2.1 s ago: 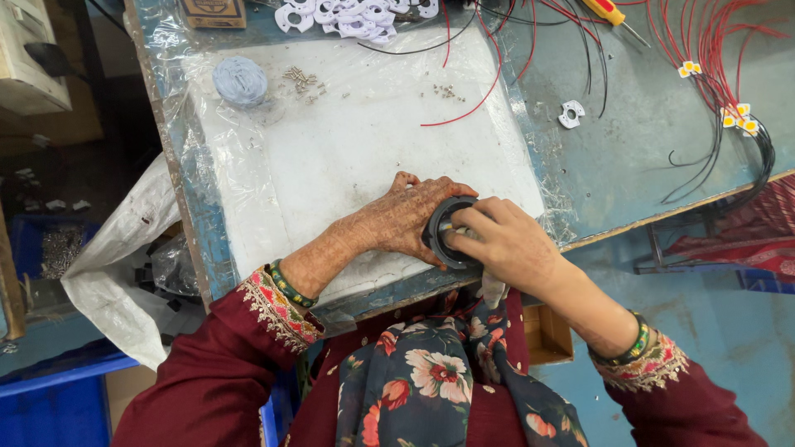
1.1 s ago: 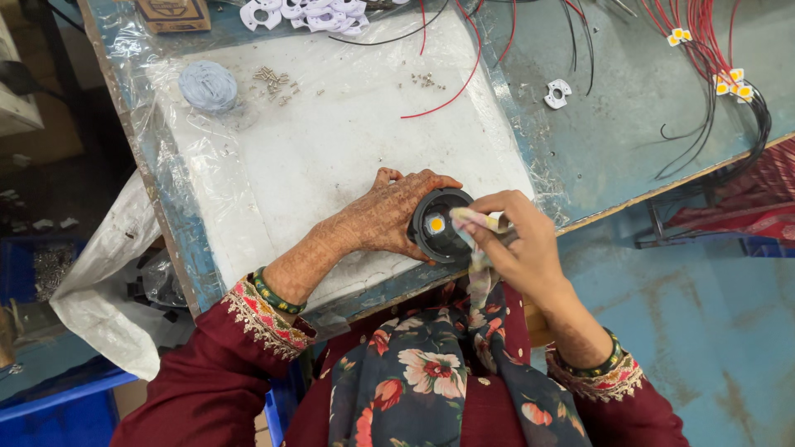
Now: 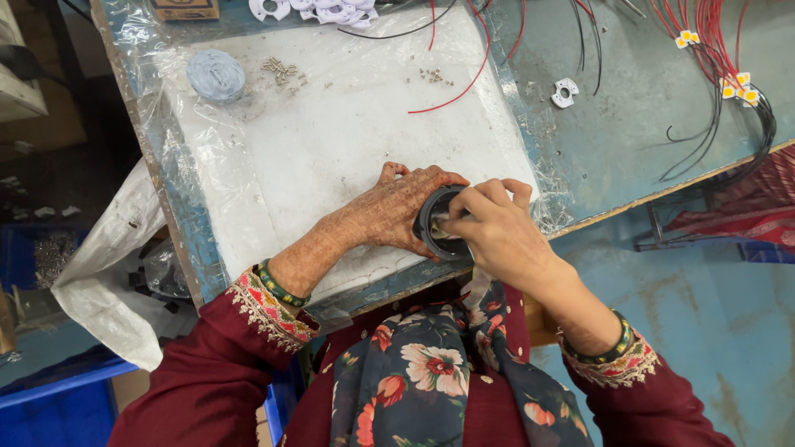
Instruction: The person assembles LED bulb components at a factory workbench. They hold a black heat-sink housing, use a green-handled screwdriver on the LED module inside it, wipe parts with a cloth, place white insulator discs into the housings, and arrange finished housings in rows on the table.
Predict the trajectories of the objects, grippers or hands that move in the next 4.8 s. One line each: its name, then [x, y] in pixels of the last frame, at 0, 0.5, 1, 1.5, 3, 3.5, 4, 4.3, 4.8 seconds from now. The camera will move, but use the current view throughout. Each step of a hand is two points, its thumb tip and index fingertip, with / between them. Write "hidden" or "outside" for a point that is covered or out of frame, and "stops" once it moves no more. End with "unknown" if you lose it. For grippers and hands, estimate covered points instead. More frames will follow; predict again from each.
black heat-sink housing with LED: [450, 222] [448, 222] [450, 224] [447, 222] [436, 213] [414, 201] [407, 203] [412, 209] [417, 216]
pastel multicoloured cloth: [477, 267] [477, 267] [475, 269] [517, 236] [519, 256] [704, 141] [520, 168] stops
white insulator disc: [565, 92] [565, 92] [565, 92] [565, 92] [565, 92] [565, 92] [565, 92] [565, 92] [603, 117]
left hand: [436, 271]/[464, 190] [437, 268]/[463, 191] [433, 271]/[462, 192] [429, 269]/[458, 194] [415, 261]/[441, 185] [394, 242]/[424, 168] [386, 247]/[416, 173] [393, 253]/[421, 178] [398, 259]/[427, 188]
right hand: [470, 236]/[448, 229] [466, 233]/[449, 224] [469, 237]/[453, 229] [547, 209]/[540, 195] [544, 238]/[540, 226] outside [553, 130]/[561, 126] [528, 109]/[551, 56] [605, 125]/[604, 90]

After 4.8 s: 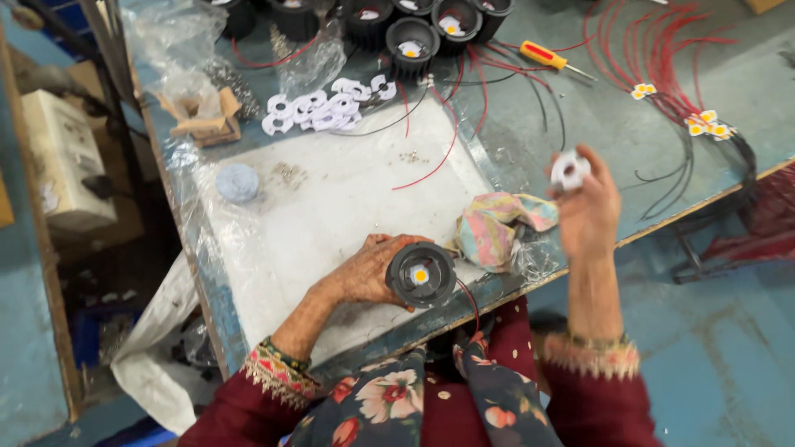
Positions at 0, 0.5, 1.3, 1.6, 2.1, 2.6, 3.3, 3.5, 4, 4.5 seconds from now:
pastel multicoloured cloth: [499, 227] [499, 227] [499, 227] [499, 227] [499, 227] [499, 227] [485, 208] [486, 212] [501, 219] [504, 219]
white insulator disc: [569, 171] [492, 282] [453, 284] [432, 275] [474, 302] [475, 311] [430, 299] [441, 295] [441, 275] [456, 265]
left hand: [410, 316]/[430, 247] [433, 300]/[431, 248] [432, 280]/[433, 258] [420, 263]/[421, 250] [428, 305]/[434, 286] [445, 302]/[453, 289] [406, 299]/[412, 283] [416, 294]/[422, 280] [414, 276]/[418, 260] [429, 265]/[435, 253]
right hand: [581, 174]/[577, 143] [515, 279]/[482, 234] [482, 285]/[467, 228] [451, 276]/[445, 235] [494, 297]/[478, 250] [530, 305]/[495, 260] [458, 226]/[463, 217] [469, 223]/[466, 214] [491, 248]/[491, 218] [473, 241]/[465, 230]

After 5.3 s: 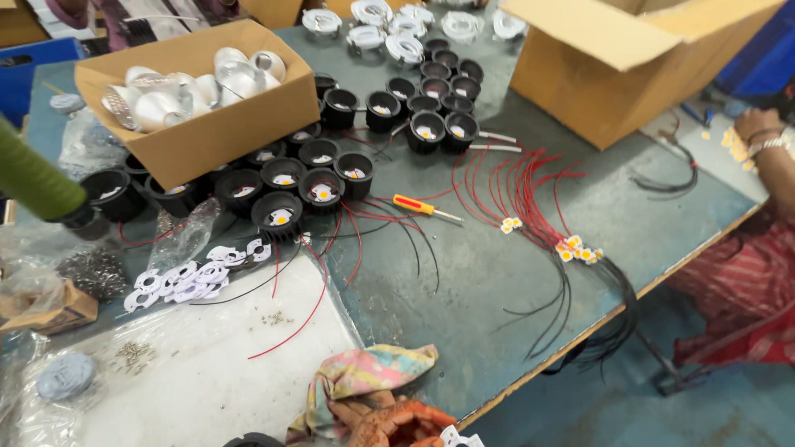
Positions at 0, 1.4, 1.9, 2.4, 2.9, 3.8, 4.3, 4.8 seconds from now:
white insulator disc: [461, 441] [216, 409] [314, 444] outside outside [303, 446] stops
left hand: [433, 428]/[444, 414] [187, 431]/[199, 407] [292, 446]/[298, 421] outside/[316, 441] outside outside outside outside
right hand: [361, 409]/[368, 391] [414, 373]/[420, 364] outside/[305, 422] outside/[336, 432] outside/[327, 438] [371, 420]/[373, 398] [370, 422]/[371, 400] [369, 425]/[372, 405]

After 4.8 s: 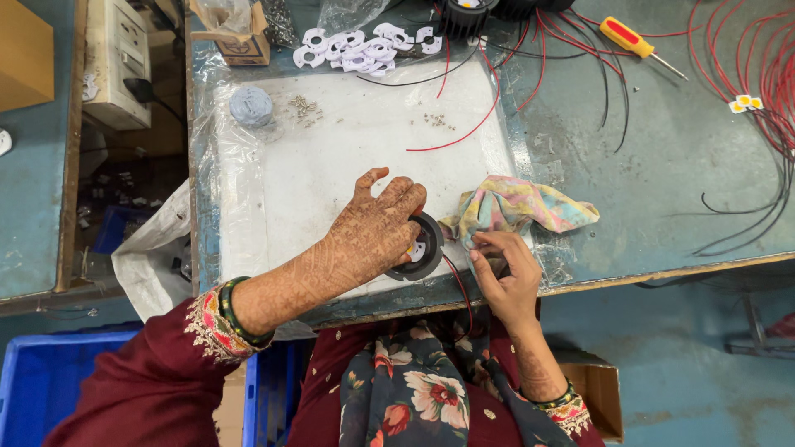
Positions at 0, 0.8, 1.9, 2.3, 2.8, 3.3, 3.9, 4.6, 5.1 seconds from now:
left hand: [398, 260]/[399, 240] [404, 266]/[402, 238] [387, 306]/[398, 276] [388, 302]/[403, 269] [396, 267]/[400, 246] [405, 254]/[405, 243] [399, 257]/[403, 241] [404, 248]/[406, 243] [402, 259]/[408, 241]

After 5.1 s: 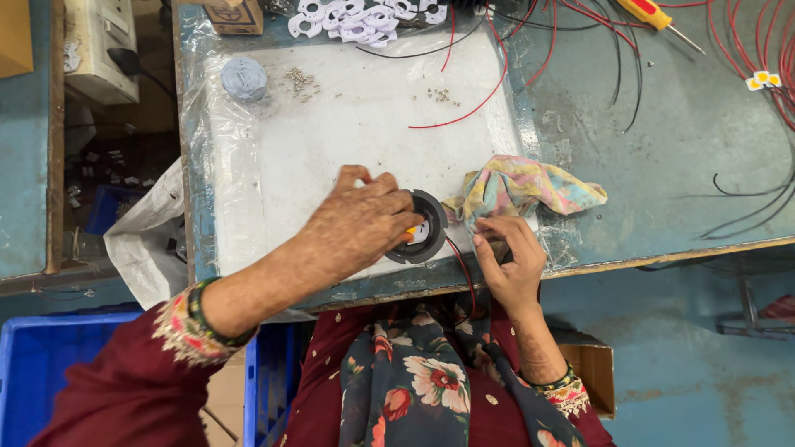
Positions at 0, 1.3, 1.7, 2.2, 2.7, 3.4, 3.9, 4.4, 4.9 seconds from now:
left hand: [403, 241]/[409, 222] [401, 264]/[411, 234] [402, 233]/[405, 222] [405, 238]/[406, 224] [404, 241]/[405, 217] [399, 250]/[406, 221] [386, 280]/[404, 242] [391, 267]/[401, 249] [395, 257]/[400, 248]
right hand: [478, 236]/[484, 222] [478, 240]/[485, 227] [482, 237]/[487, 225] [482, 239]/[487, 228] [480, 241]/[485, 229] [488, 235]/[490, 225] [429, 277]/[431, 245] [444, 273]/[437, 247] [444, 271]/[434, 249]

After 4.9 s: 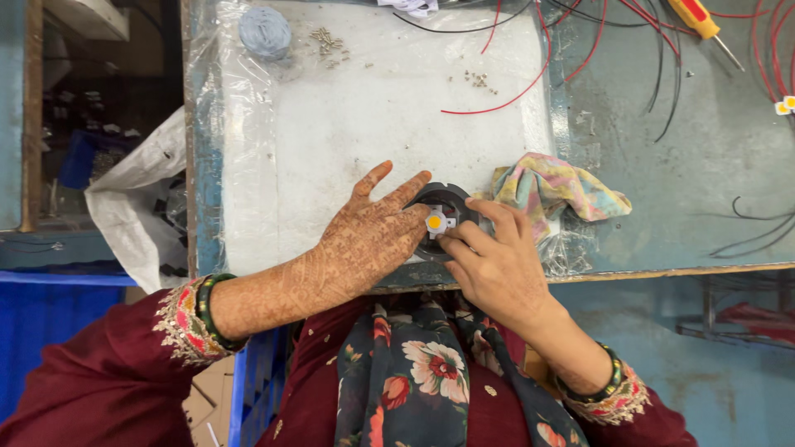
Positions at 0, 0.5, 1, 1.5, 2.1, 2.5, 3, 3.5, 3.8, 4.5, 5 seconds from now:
left hand: [402, 244]/[408, 235] [408, 247]/[416, 231] [404, 249]/[414, 233] [414, 247]/[418, 238] [399, 265]/[426, 227] [397, 266]/[424, 237] [401, 248]/[421, 238] [423, 217]/[425, 211] [420, 214]/[422, 207] [423, 222]/[419, 218] [421, 227]/[431, 212]
right hand: [450, 263]/[443, 240] [453, 261]/[448, 237] [456, 260]/[452, 236] [455, 266]/[451, 243] [484, 248]/[490, 222] [471, 238]/[480, 215] [451, 247]/[469, 208] [459, 240]/[472, 209] [457, 237]/[470, 208] [454, 239]/[467, 212] [450, 243]/[462, 217]

